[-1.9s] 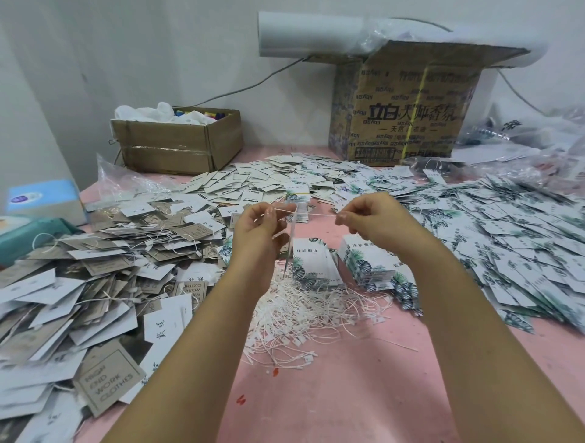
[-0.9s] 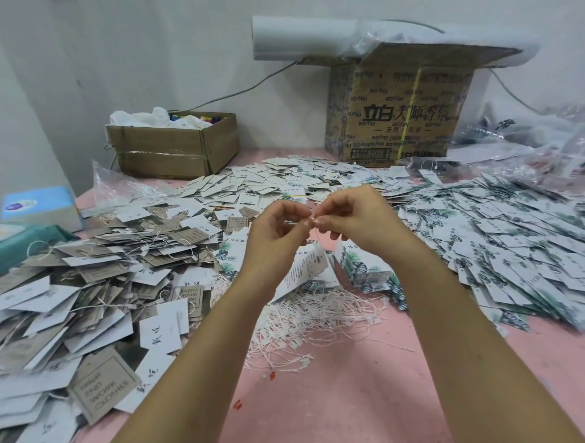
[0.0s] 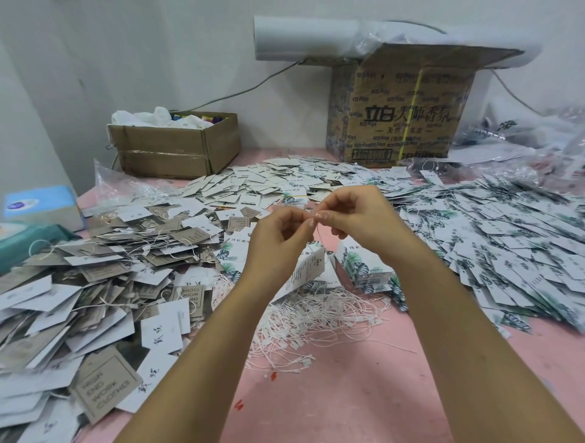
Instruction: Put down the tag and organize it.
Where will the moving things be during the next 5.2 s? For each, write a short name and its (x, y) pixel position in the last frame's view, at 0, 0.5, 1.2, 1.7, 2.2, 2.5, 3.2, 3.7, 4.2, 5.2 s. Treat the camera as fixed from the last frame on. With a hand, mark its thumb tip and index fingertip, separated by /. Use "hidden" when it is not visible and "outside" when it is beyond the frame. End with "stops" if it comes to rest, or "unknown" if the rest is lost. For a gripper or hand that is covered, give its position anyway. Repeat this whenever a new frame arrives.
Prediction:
leaf-print hang tag: (305, 270) (306, 270) (308, 270) (302, 275) (298, 275) (300, 273) (307, 253) (314, 242) (339, 237) (414, 303)
white tag string: (316, 223) (317, 222) (317, 220) (316, 223) (313, 219) (308, 216) (319, 217) (319, 202) (337, 195) hidden
left hand: (316, 218)/(320, 222) (316, 222)/(320, 224) (316, 221)/(319, 224) (316, 223)/(317, 227) (312, 220)/(313, 220) (309, 215)/(303, 222) (314, 248)/(313, 212) (308, 218)/(294, 184) (324, 221)/(306, 199) (321, 288)/(315, 285)
right hand: (314, 217)/(315, 218) (314, 218)/(318, 215) (316, 215)/(312, 220) (315, 218)/(314, 220) (310, 215)/(311, 219) (306, 213)/(306, 216) (326, 201)/(323, 205) (319, 207)/(311, 219) (332, 205)/(332, 208) (393, 244)/(396, 247)

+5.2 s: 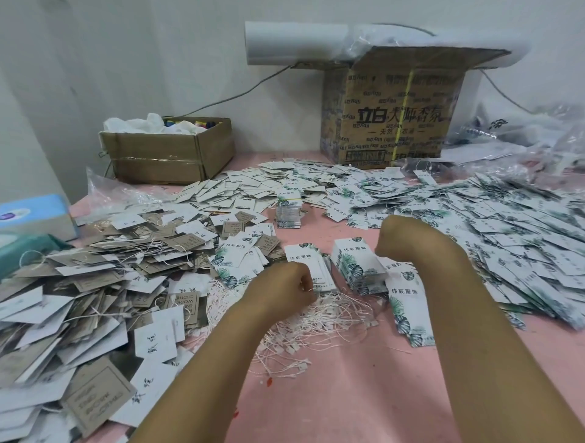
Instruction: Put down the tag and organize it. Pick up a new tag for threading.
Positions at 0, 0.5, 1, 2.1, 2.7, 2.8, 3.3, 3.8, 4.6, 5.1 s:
white tag string: hidden (319, 254) (329, 247) (321, 254) (367, 218) hidden hidden hidden hidden hidden
white leaf-print card tag: hidden hidden hidden (308, 268) (308, 268) (308, 268) (308, 268) (305, 266) (306, 233) (318, 248)
translucent leaf-print tag: (357, 257) (357, 257) (357, 257) (357, 257) (357, 257) (357, 257) (357, 257) (354, 249) (341, 235) (325, 223)
left hand: (316, 291)/(310, 288) (318, 249)/(315, 260) (320, 247)/(312, 268) (320, 252)/(324, 260) (297, 265)/(288, 249) (299, 271)/(290, 255) (287, 276)/(293, 270) (296, 270)/(286, 278) (295, 250)/(292, 266) (314, 252)/(311, 260)
right hand: (387, 246)/(389, 248) (310, 274)/(311, 269) (336, 234)/(343, 238) (319, 269)/(304, 251) (365, 222)/(356, 221) (362, 233)/(371, 233) (351, 262)/(380, 256) (356, 259)/(384, 251) (341, 234)/(365, 241) (326, 228)/(346, 238)

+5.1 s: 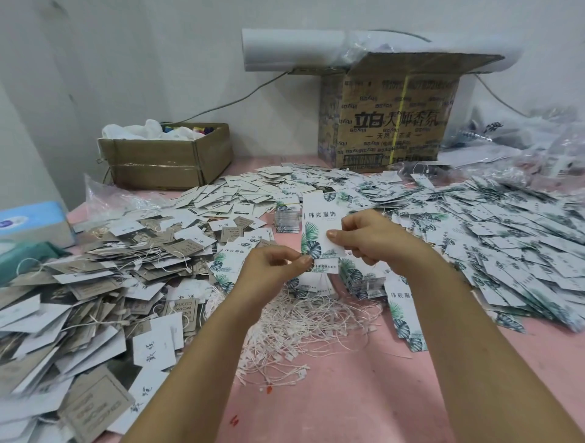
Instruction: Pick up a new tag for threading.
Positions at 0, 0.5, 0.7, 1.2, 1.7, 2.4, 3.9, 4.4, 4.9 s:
white tag string: hidden hidden hidden (316, 214) (308, 217) (307, 217) (312, 217) (310, 229) (308, 231)
translucent leaf-print tag: (323, 228) (304, 252) (303, 253) (304, 254) (304, 256) (311, 259) (279, 269) (305, 280) (307, 281)
left hand: (312, 257)/(309, 265) (293, 229)/(300, 220) (293, 231)/(302, 226) (298, 229)/(309, 219) (300, 230)/(308, 217) (307, 226)/(315, 217) (269, 219)/(268, 212) (310, 224)/(305, 221) (313, 229)/(307, 227)
right hand: (325, 233)/(344, 243) (319, 226)/(321, 243) (335, 214)/(329, 195) (314, 214)/(314, 216) (310, 214)/(310, 212) (308, 213)/(308, 217) (351, 204)/(344, 198) (311, 227)/(309, 224) (308, 230)/(309, 227)

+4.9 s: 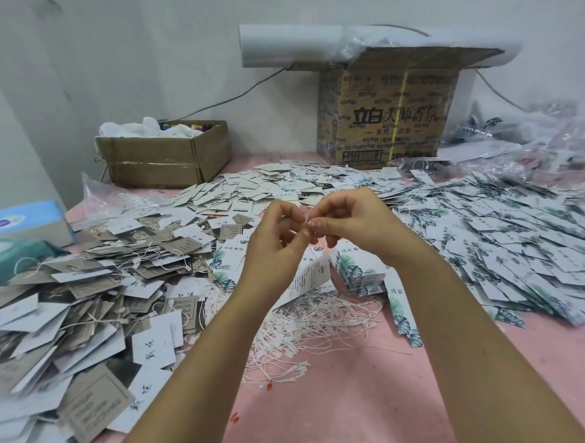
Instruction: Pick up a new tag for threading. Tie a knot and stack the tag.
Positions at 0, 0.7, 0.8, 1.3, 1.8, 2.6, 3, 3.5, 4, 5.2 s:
white tag string: (307, 227) (313, 228) (311, 223) (313, 212) (311, 207) hidden hidden hidden hidden hidden
translucent leaf-print tag: (306, 278) (301, 284) (300, 282) (300, 262) (307, 253) (399, 238) (411, 283) (407, 295) stops
white tag string: hidden hidden hidden hidden hidden hidden (316, 289) (322, 263) (306, 246) (338, 232)
left hand: (312, 226)/(306, 223) (319, 223)/(298, 212) (316, 220)/(297, 215) (313, 246)/(299, 217) (305, 231)/(287, 212) (319, 298)/(319, 295) (318, 281)/(320, 288) (322, 255)/(323, 264) (315, 242)/(321, 246) (306, 260)/(307, 271)
right hand: (307, 227)/(308, 224) (308, 218)/(307, 226) (305, 209)/(313, 217) (328, 198)/(332, 193) (310, 212)/(300, 227) (410, 213)/(402, 202) (402, 247)/(399, 252) (382, 226)/(386, 230) (296, 253)/(295, 249) (366, 192)/(372, 207)

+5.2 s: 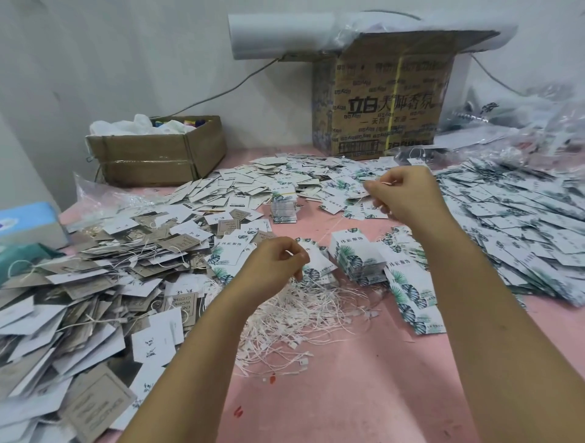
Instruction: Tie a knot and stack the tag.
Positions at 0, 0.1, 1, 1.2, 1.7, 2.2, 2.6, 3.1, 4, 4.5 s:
white tag string: (336, 222) (338, 224) hidden hidden hidden hidden hidden hidden (314, 199) (313, 196)
white leaf-print card tag: (314, 260) (314, 260) (314, 260) (314, 260) (298, 257) (303, 250) (302, 232) (289, 213) hidden hidden
translucent leaf-print tag: (356, 248) (356, 248) (356, 248) (356, 248) (351, 242) (369, 222) (334, 213) (315, 242) (310, 235) (312, 238)
left hand: (305, 252)/(306, 262) (311, 258)/(314, 268) (294, 263)/(287, 270) (291, 265)/(281, 254) (299, 266)/(286, 259) (293, 259)/(288, 258) (295, 246)/(290, 249) (294, 218)/(297, 223) (290, 214)/(299, 223) (295, 213)/(303, 223)
right hand: (363, 180)/(370, 195) (364, 175)/(366, 186) (359, 252)/(387, 243) (359, 247)/(386, 242) (354, 247)/(384, 239) (362, 225)/(385, 228) (327, 221)/(357, 224) (312, 242)/(318, 256) (324, 193)/(315, 186) (313, 192)/(315, 197)

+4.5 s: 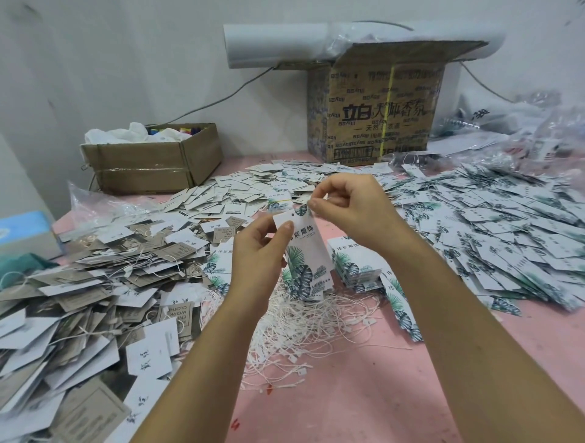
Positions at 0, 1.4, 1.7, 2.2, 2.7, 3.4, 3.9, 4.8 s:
white tag string: (308, 205) (296, 224) (289, 218) (305, 222) (302, 215) (297, 230) (304, 231) (306, 222)
translucent leaf-print tag: (305, 252) (292, 257) (295, 254) (271, 267) (286, 269) (299, 273) (299, 273) (299, 257)
left hand: (291, 221)/(298, 231) (289, 224)/(300, 225) (278, 217)/(285, 223) (245, 216)/(247, 218) (290, 227)/(290, 219) (298, 228)/(287, 223) (306, 228)/(291, 223) (306, 267)/(302, 239)
right hand: (308, 200)/(310, 205) (294, 224)/(296, 229) (291, 220)/(299, 232) (346, 210)/(341, 222) (315, 211)/(312, 210) (300, 227)/(290, 217) (301, 228)/(304, 228) (310, 197)/(310, 198)

